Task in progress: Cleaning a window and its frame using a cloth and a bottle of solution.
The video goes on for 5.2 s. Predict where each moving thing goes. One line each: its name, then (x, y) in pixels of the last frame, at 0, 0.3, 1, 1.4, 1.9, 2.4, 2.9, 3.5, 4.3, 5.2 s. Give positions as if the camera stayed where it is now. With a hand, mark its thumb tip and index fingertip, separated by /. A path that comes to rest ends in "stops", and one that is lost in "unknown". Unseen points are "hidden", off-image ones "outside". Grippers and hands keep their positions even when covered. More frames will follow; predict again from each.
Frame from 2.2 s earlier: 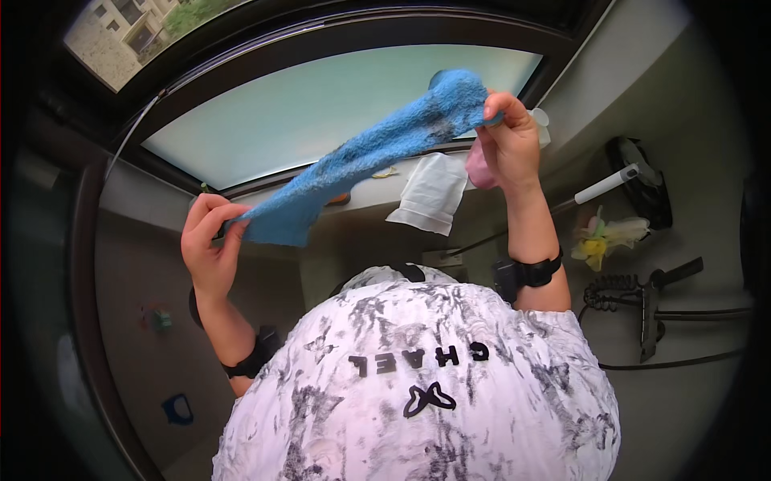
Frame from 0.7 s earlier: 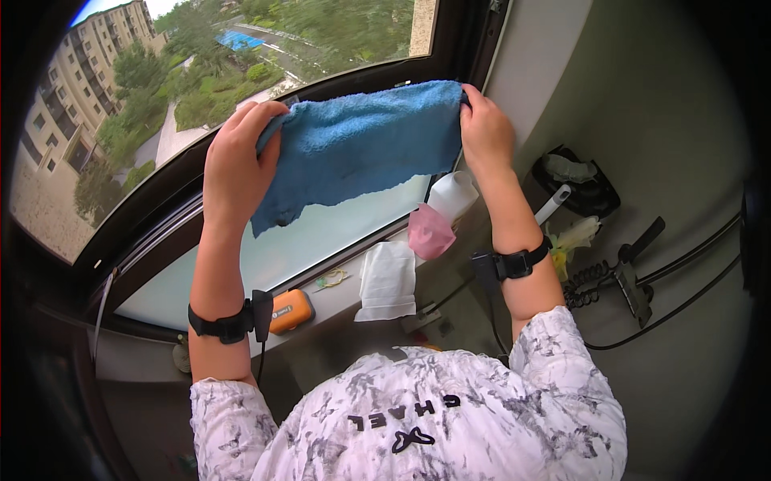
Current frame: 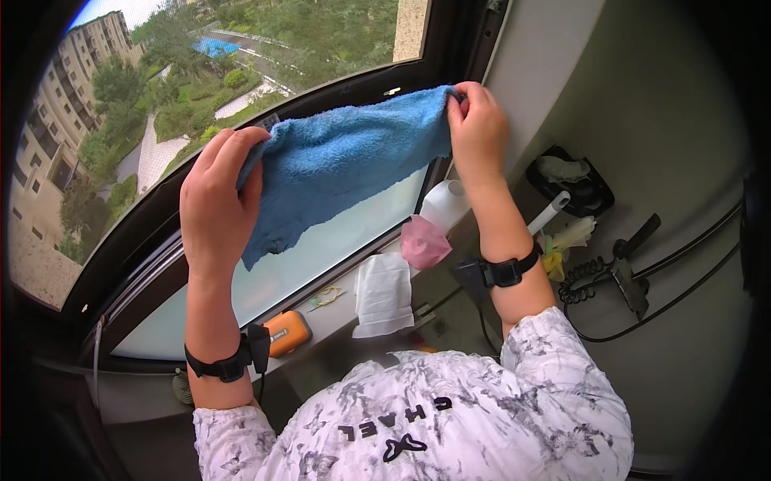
blue cleaning cloth: (347, 159) (354, 160) (352, 162) (356, 141) (360, 141) (360, 148) (360, 158) (350, 181) (332, 195) (350, 183)
left hand: (255, 162)/(261, 136) (260, 166)/(270, 138) (257, 163)/(266, 137) (256, 163)/(267, 136) (266, 180)/(279, 148) (267, 178)/(283, 150) (273, 185)/(279, 160) (255, 228)/(261, 216) (215, 222)/(215, 206) (243, 190)/(246, 176)
right hand: (450, 100)/(457, 95) (478, 64)/(482, 68) (464, 94)/(468, 86) (460, 66)/(467, 64) (452, 99)/(463, 70) (457, 104)/(460, 81) (450, 93)/(455, 89) (445, 103)/(445, 103) (413, 113)/(422, 114) (414, 93)/(413, 94)

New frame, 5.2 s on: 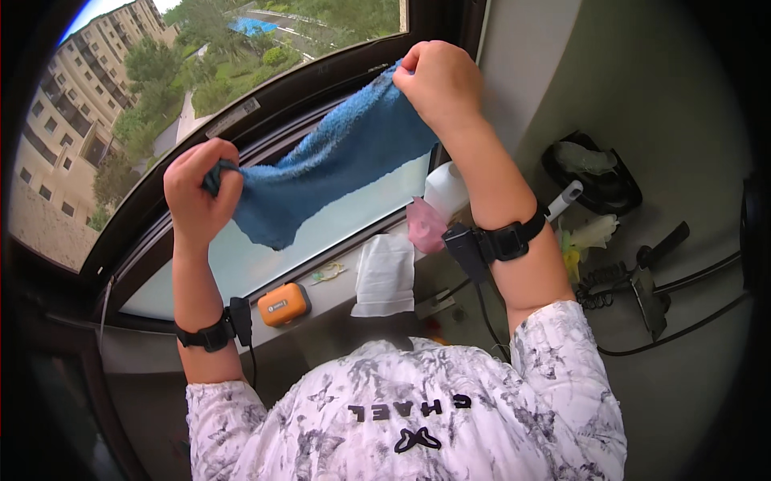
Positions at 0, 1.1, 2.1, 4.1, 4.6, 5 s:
blue cleaning cloth: (331, 162) (325, 154) (310, 165) (188, 340) (140, 283) (149, 275)
left hand: (226, 171)/(227, 159) (233, 175)/(234, 160) (218, 160)/(219, 150) (142, 372)/(134, 370) (89, 279)/(82, 284) (96, 277)/(96, 279)
right hand: (407, 70)/(407, 71) (433, 72)/(438, 65) (390, 81)/(397, 73) (207, 270)/(199, 250) (131, 255)/(113, 248) (148, 248)/(138, 246)

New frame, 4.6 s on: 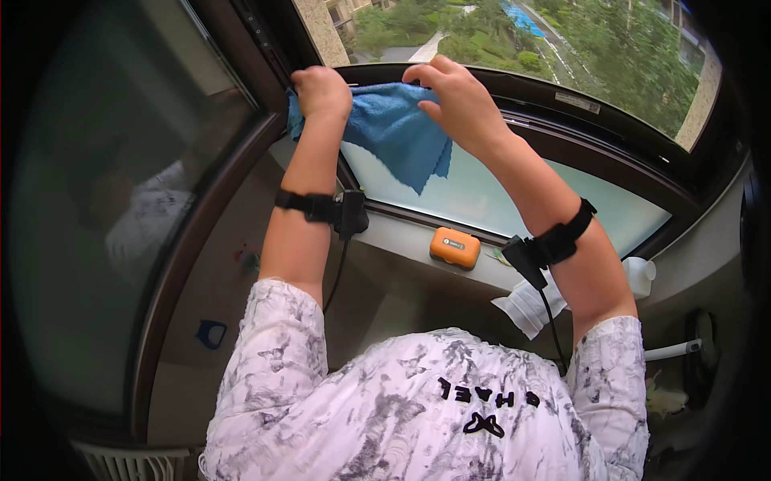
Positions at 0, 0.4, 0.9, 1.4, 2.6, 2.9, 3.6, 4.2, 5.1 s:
blue cleaning cloth: (385, 124) (392, 126) (379, 136) (540, 173) (649, 241) (639, 249) (558, 183) (559, 200) (661, 251)
left hand: (326, 80)/(311, 78) (330, 86)/(324, 88) (336, 86)/(326, 90) (508, 102)/(478, 109) (686, 199)/(678, 176) (670, 216)/(679, 193) (556, 145)/(582, 135) (564, 151)/(579, 138) (681, 202)/(695, 199)
right hand: (423, 99)/(413, 80) (431, 110)/(422, 100) (452, 124)/(444, 119) (612, 233)/(605, 230) (651, 292)/(647, 292) (646, 292)/(643, 296) (580, 250)/(577, 250) (594, 262)/(593, 259) (654, 315)/(651, 316)

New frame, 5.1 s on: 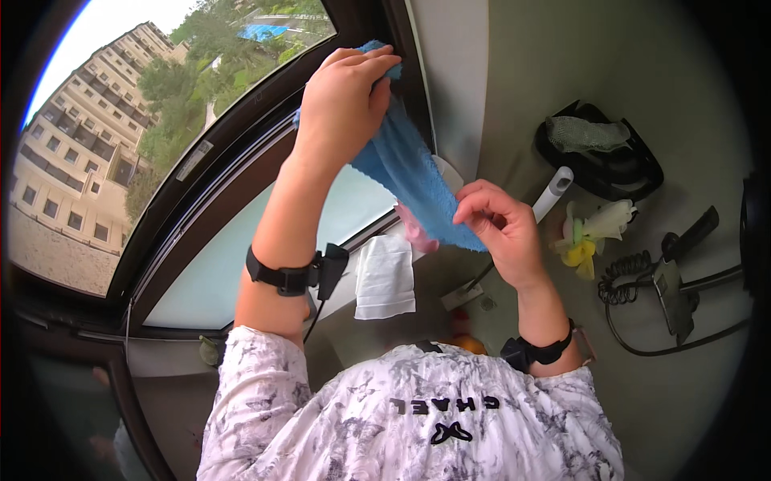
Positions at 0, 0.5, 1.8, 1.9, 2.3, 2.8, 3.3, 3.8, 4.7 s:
blue cleaning cloth: (398, 156) (350, 186) (283, 352) (255, 348) (239, 359) (255, 348) (261, 351) (261, 348) (261, 337)
left hand: (379, 80)/(393, 56) (342, 124)/(367, 91) (275, 387)/(269, 362) (245, 398)/(247, 374) (189, 391)/(202, 363) (208, 379)/(221, 358) (220, 377)/(239, 359) (227, 367)/(243, 359) (208, 340)/(203, 324)
right hand: (462, 215)/(460, 220) (397, 230)/(396, 236) (255, 347)/(254, 333) (217, 300)/(214, 305) (266, 249)/(234, 298) (261, 310)/(274, 258) (280, 356)/(263, 272) (287, 355)/(258, 310) (286, 282)/(272, 298)

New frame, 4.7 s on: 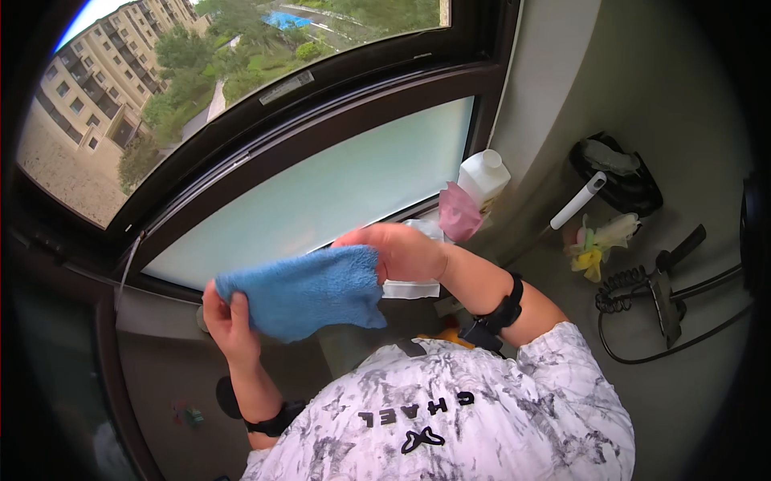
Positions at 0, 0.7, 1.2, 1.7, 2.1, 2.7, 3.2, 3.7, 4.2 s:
blue cleaning cloth: (307, 292) (528, 85) (389, 75) (164, 215) (172, 204) (379, 87) (472, 74) (299, 117) (385, 87)
left hand: (236, 291)/(232, 273) (208, 244)/(213, 250) (221, 302)/(219, 304) (226, 348)/(222, 350) (220, 321)/(217, 323) (201, 226)/(196, 215) (160, 190)/(156, 183) (165, 191)/(163, 178) (162, 206)/(162, 189)
right hand: (355, 233)/(328, 251) (533, 48)/(505, 9) (370, 91)/(370, 74) (139, 208)/(147, 206) (169, 237)/(142, 237) (375, 123)/(344, 107) (476, 84)/(464, 58) (287, 172)/(260, 146) (398, 105)/(370, 99)

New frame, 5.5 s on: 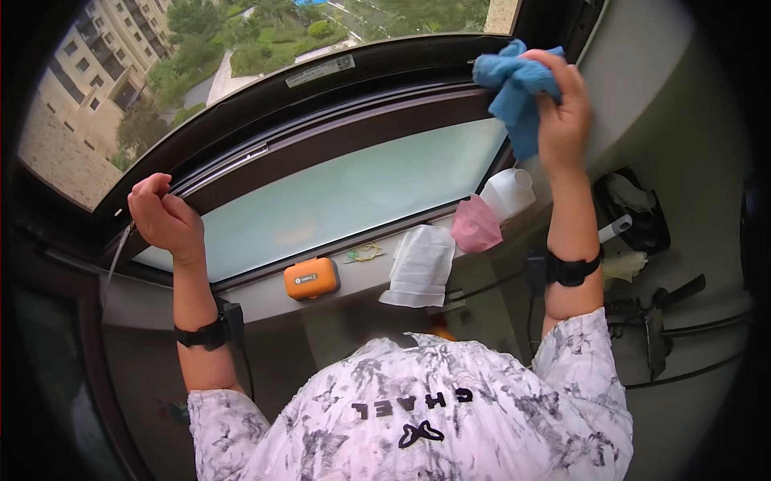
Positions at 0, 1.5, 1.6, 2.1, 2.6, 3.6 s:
blue cleaning cloth: (518, 90) (315, 108) (316, 117) (537, 77) (544, 87) (510, 121)
right hand: (535, 88)/(525, 62) (278, 143)/(251, 135) (299, 147)/(276, 149) (547, 82)/(532, 61) (546, 79)/(548, 80) (507, 73)/(509, 71)

